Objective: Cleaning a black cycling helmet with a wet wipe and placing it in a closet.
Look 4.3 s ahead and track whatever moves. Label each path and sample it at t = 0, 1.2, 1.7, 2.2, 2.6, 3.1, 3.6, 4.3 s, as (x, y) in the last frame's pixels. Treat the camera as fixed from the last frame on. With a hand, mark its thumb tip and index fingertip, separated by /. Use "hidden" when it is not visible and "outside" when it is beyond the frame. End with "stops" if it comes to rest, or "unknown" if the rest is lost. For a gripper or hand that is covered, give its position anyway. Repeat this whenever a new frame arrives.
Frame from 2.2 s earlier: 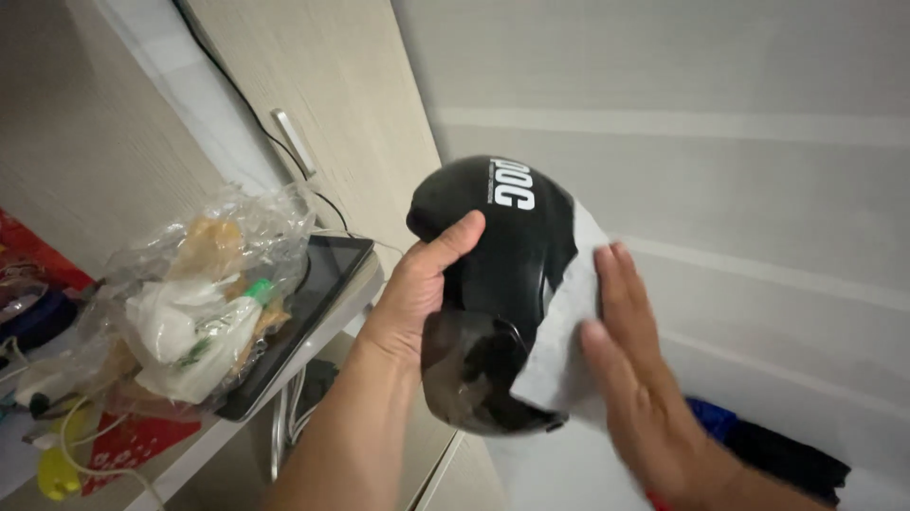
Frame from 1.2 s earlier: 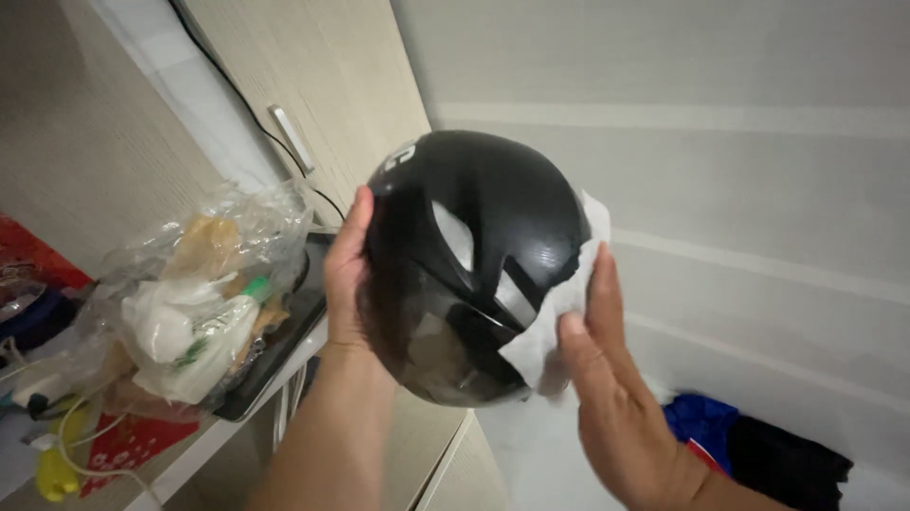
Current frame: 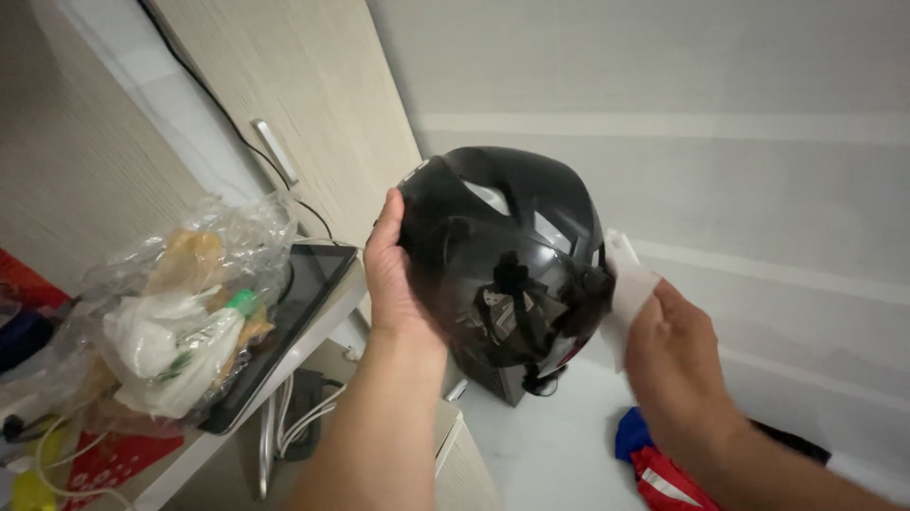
black cycling helmet: (505, 267) (551, 277) (577, 304) (578, 288) (549, 304) (528, 291) (509, 288) (518, 320)
white wet wipe: (626, 291) (694, 265) (703, 246) (718, 244) (614, 215) (593, 205) (570, 229) (546, 272)
left hand: (390, 188)/(440, 180) (448, 182)/(509, 190) (489, 197)/(547, 194) (520, 232)/(560, 218) (489, 206)/(537, 205) (489, 210)/(528, 204) (504, 240)/(538, 231) (517, 280)/(540, 283)
right hand: (630, 298)/(600, 288) (730, 254)/(699, 274) (729, 254)/(682, 273) (742, 258)/(699, 280) (697, 230)/(642, 214) (618, 258)/(584, 226) (618, 271)/(580, 208) (594, 355)/(529, 298)

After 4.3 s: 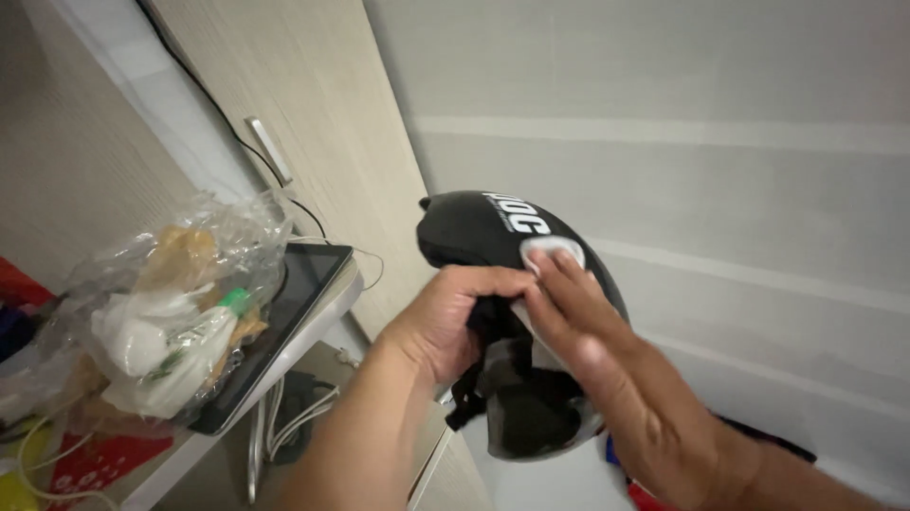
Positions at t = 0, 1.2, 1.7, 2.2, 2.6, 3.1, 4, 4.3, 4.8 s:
black cycling helmet: (519, 312) (531, 288) (520, 292) (530, 273) (517, 252) (505, 223) (544, 223) (512, 244) (594, 337)
white wet wipe: (549, 263) (657, 326) (599, 218) (655, 287) (661, 282) (483, 240) (679, 246) (594, 231) (563, 199)
left hand: (519, 273)/(541, 277) (518, 302)/(541, 257) (482, 270)/(502, 237) (487, 248)/(511, 227) (453, 228)/(471, 213) (468, 223)/(496, 206) (443, 210)/(465, 194) (475, 223)/(498, 208) (559, 326)/(586, 302)
right hand: (596, 340)/(531, 289) (638, 299)/(598, 304) (594, 206)/(563, 223) (604, 277)/(560, 293) (668, 305)/(652, 297) (512, 292)/(510, 226) (664, 254)/(630, 259) (591, 255)/(625, 195) (559, 201)/(541, 218)

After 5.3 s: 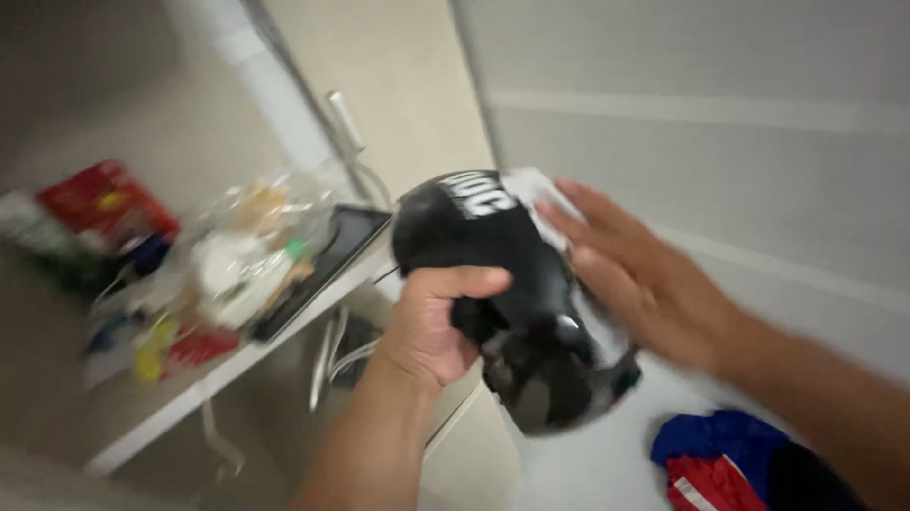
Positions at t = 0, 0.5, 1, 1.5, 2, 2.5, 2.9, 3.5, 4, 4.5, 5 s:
black cycling helmet: (512, 291) (455, 391) outside hidden hidden hidden hidden hidden hidden hidden hidden
white wet wipe: (543, 206) (518, 280) (248, 416) outside hidden hidden hidden hidden hidden hidden hidden
left hand: (494, 277)/(517, 242) (401, 403)/(424, 327) outside unknown
right hand: (581, 253)/(546, 207) (557, 306)/(509, 262) (190, 427)/(175, 425) outside unknown

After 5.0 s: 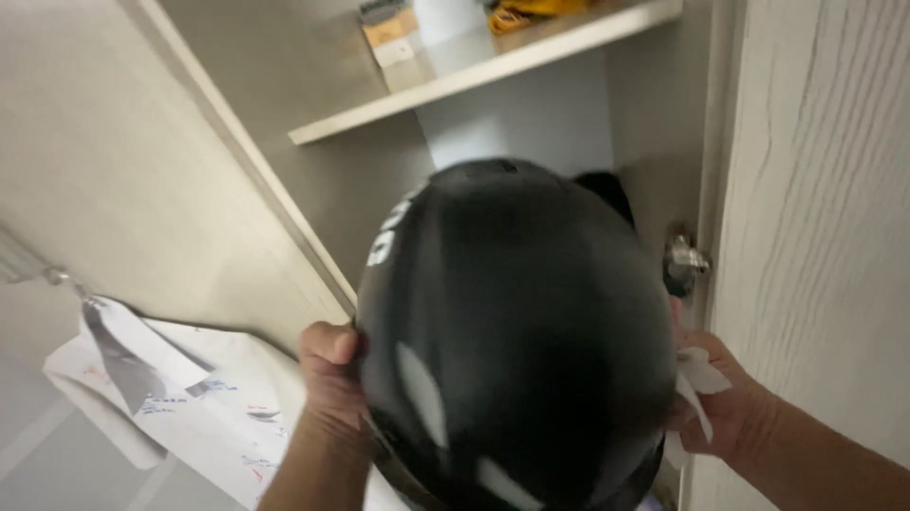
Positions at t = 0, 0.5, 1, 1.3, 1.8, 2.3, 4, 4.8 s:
black cycling helmet: (515, 338) (499, 272) (487, 277) (457, 231) (453, 217) (496, 215) (594, 116) outside
white wet wipe: (697, 383) (675, 335) (615, 320) (560, 262) (558, 243) (585, 245) (828, 76) outside
left hand: (349, 338)/(417, 298) (333, 219)/(364, 250) (421, 60)/(405, 67) (419, 88)/(404, 97) (393, 96)/(383, 109) (391, 76)/(391, 86) (484, 259)/(506, 261) (405, 35)/(423, 25)
right hand: (650, 315)/(641, 346) (653, 290)/(632, 301) (568, 268)/(572, 280) (505, 229)/(526, 245) (498, 221)/(515, 236) (524, 229)/(535, 242) (818, 43)/(793, 48) outside

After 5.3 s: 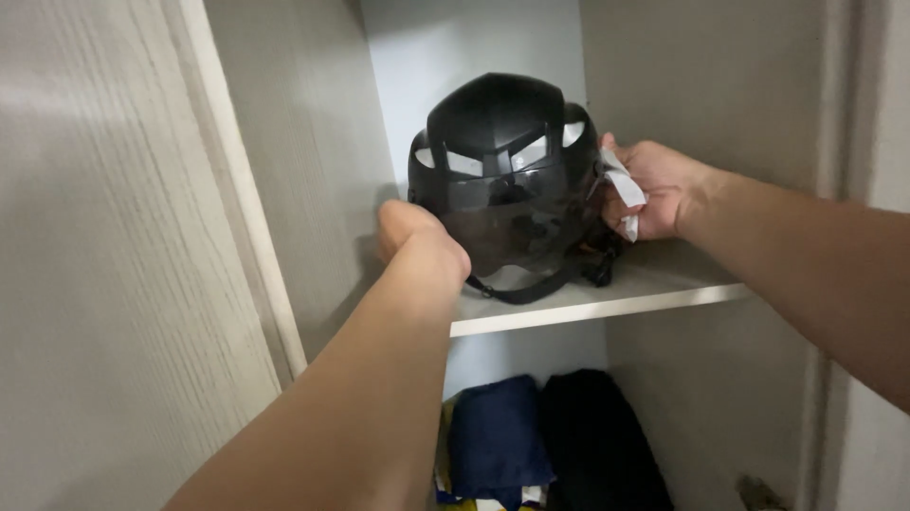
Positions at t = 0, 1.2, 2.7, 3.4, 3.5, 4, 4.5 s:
black cycling helmet: (505, 185) (529, 167) (436, 241) stops
white wet wipe: (623, 189) (621, 167) (74, 331) (90, 338) (184, 468) (192, 345) outside
left hand: (405, 219)/(417, 209) (508, 166)/(478, 175) (19, 365)/(37, 332) (73, 342)/(69, 322) (177, 471)/(168, 447) (171, 372)/(184, 351) outside
right hand: (600, 135)/(600, 157) (580, 146)/(581, 162) (307, 481)/outside outside outside outside outside

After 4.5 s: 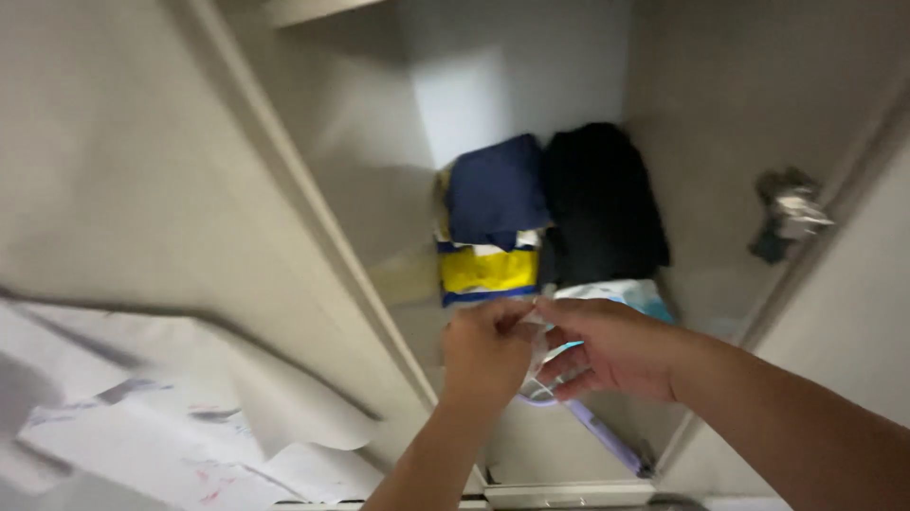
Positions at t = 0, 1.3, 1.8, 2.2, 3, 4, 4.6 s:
white wet wipe: (532, 348) (816, 386) (831, 437) outside outside outside outside
left hand: (520, 326)/(527, 307) (807, 346)/(840, 377) (816, 385)/(839, 402) (775, 476)/(795, 475) outside/(736, 498) (870, 473)/(873, 491) outside
right hand: (544, 297)/(530, 326) (821, 387)/(793, 374) (886, 446)/(861, 451) outside outside outside outside

